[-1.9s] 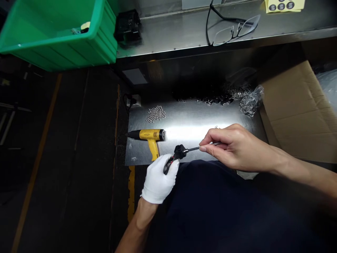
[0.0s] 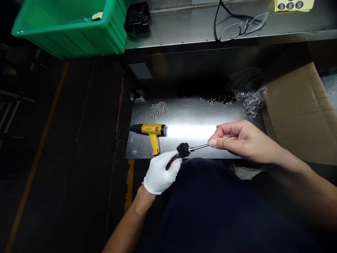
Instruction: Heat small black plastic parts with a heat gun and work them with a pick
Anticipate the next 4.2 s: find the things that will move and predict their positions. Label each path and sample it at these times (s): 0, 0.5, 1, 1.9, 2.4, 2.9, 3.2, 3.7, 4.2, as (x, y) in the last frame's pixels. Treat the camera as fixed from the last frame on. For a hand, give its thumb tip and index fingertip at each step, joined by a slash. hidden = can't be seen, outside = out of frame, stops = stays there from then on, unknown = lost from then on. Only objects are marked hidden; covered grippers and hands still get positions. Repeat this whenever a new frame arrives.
red and black pliers: (174, 158) (178, 155) (155, 165) (153, 160) (226, 146) (269, 164) (272, 164) (193, 130) (190, 137)
L-shaped metal pick: (209, 145) (197, 137) (182, 121) (177, 105) (225, 156) (227, 147) (229, 141) (231, 133) (231, 133)
small black plastic part: (183, 150) (179, 145) (154, 157) (151, 153) (238, 142) hidden hidden hidden hidden
left hand: (178, 158)/(181, 158) (178, 155)/(185, 160) (155, 166)/(163, 168) (152, 160)/(162, 164) (233, 151)/(222, 154) (268, 164)/(268, 169) (265, 162)/(271, 169) (199, 138)/(200, 134) (198, 145)/(195, 136)
right hand: (208, 149)/(215, 149) (199, 134)/(204, 137) (180, 118)/(181, 118) (174, 108)/(176, 105) (223, 154)/(222, 153) (239, 164)/(237, 163) (237, 162)/(237, 160) (230, 115)/(232, 111) (227, 97)/(226, 96)

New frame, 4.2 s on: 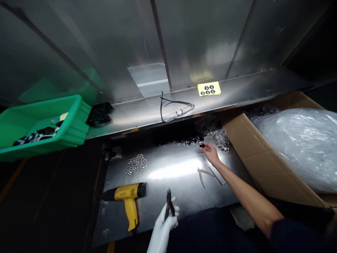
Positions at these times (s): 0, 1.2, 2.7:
yellow heat gun: (126, 192) (126, 192) (133, 194)
red and black pliers: (169, 203) (172, 217) outside
small black plastic part: (202, 145) (175, 198) outside
left hand: (178, 215)/(176, 198) (173, 242)/(184, 217) outside
right hand: (199, 145)/(199, 142) (178, 201)/(172, 192) (133, 213)/(137, 207)

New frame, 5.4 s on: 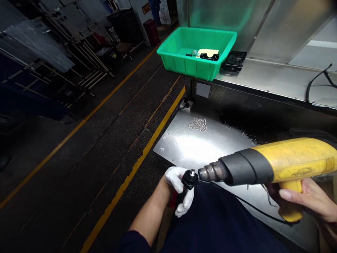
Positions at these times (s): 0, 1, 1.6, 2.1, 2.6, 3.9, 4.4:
small black plastic part: (191, 178) (192, 179) (195, 181) (195, 181) (195, 180) stops
left hand: (180, 182)/(183, 179) (177, 193)/(181, 197) (180, 192)/(183, 201) (181, 190)/(188, 206) (181, 190)/(189, 204) stops

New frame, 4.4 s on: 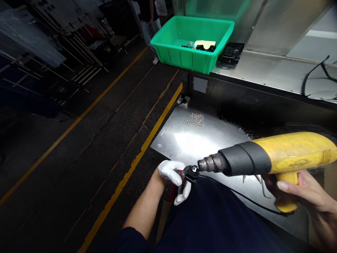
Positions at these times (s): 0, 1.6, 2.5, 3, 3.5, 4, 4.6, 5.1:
yellow heat gun: (281, 154) (308, 147) (307, 149) (310, 149) stops
red and black pliers: (182, 179) (183, 148) (186, 154) (187, 155) stops
small black plastic part: (193, 174) (194, 137) (202, 145) (203, 144) stops
left hand: (177, 183)/(185, 196) (190, 152)/(191, 153) (195, 158)/(196, 159) (196, 158)/(194, 161) (197, 158)/(193, 163) (197, 158)/(196, 160) stops
right hand: (277, 183)/(271, 186) (295, 177)/(284, 177) (292, 178)/(284, 177) (294, 179)/(287, 176) (296, 180)/(290, 176) stops

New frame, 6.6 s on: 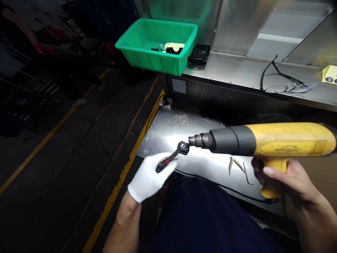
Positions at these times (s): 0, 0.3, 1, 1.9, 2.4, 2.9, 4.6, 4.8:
yellow heat gun: (271, 140) (284, 138) (278, 142) (269, 142) (269, 142) (267, 142) (261, 136) (216, 134)
red and black pliers: (169, 160) (167, 160) (170, 154) (171, 153) (171, 152) (170, 152) (165, 152) (157, 159)
small black plastic part: (184, 148) (180, 148) (177, 139) (180, 138) (179, 137) (179, 137) (172, 136) (163, 142)
left hand: (177, 163)/(179, 162) (176, 164)/(178, 163) (174, 155)/(173, 152) (175, 155)/(173, 149) (174, 154)/(172, 149) (174, 154)/(172, 150) (173, 154)/(174, 153) (165, 160)/(169, 160)
right hand: (265, 168)/(260, 167) (271, 168)/(263, 166) (266, 171)/(257, 170) (261, 170)/(253, 168) (261, 169)/(254, 165) (261, 169)/(254, 164) (253, 161)/(248, 158) (217, 148)/(218, 149)

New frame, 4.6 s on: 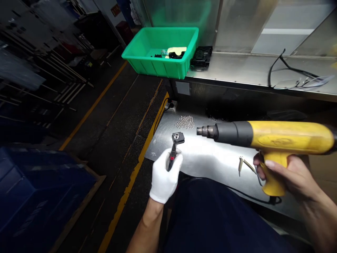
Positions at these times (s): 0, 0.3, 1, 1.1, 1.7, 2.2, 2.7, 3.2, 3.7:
yellow heat gun: (271, 136) (223, 134) (177, 137) (177, 138) (182, 136) stops
red and black pliers: (173, 154) (165, 160) (144, 166) (147, 166) (193, 164) (215, 165) (212, 163) (210, 168) (207, 168)
L-shaped metal pick: (258, 176) (258, 176) (258, 176) (258, 176) (258, 176) (259, 175) (259, 175) (272, 149) (259, 158)
small black plastic part: (179, 138) (170, 144) (150, 152) (154, 152) (201, 153) (226, 155) (222, 153) (224, 159) (221, 160)
left hand: (180, 156)/(181, 154) (173, 162)/(176, 162) (149, 165)/(151, 165) (151, 165)/(153, 164) (200, 165)/(198, 160) (221, 167)/(221, 163) (222, 166)/(221, 168) (219, 171)/(219, 174) (209, 170)/(209, 168)
right hand: (264, 162)/(259, 158) (225, 148)/(226, 149) (180, 148)/(182, 148) (182, 149)/(185, 149) (243, 168)/(250, 162) (246, 164)/(252, 161) (256, 178)/(259, 177) (272, 154)/(267, 152) (267, 166)/(256, 160)

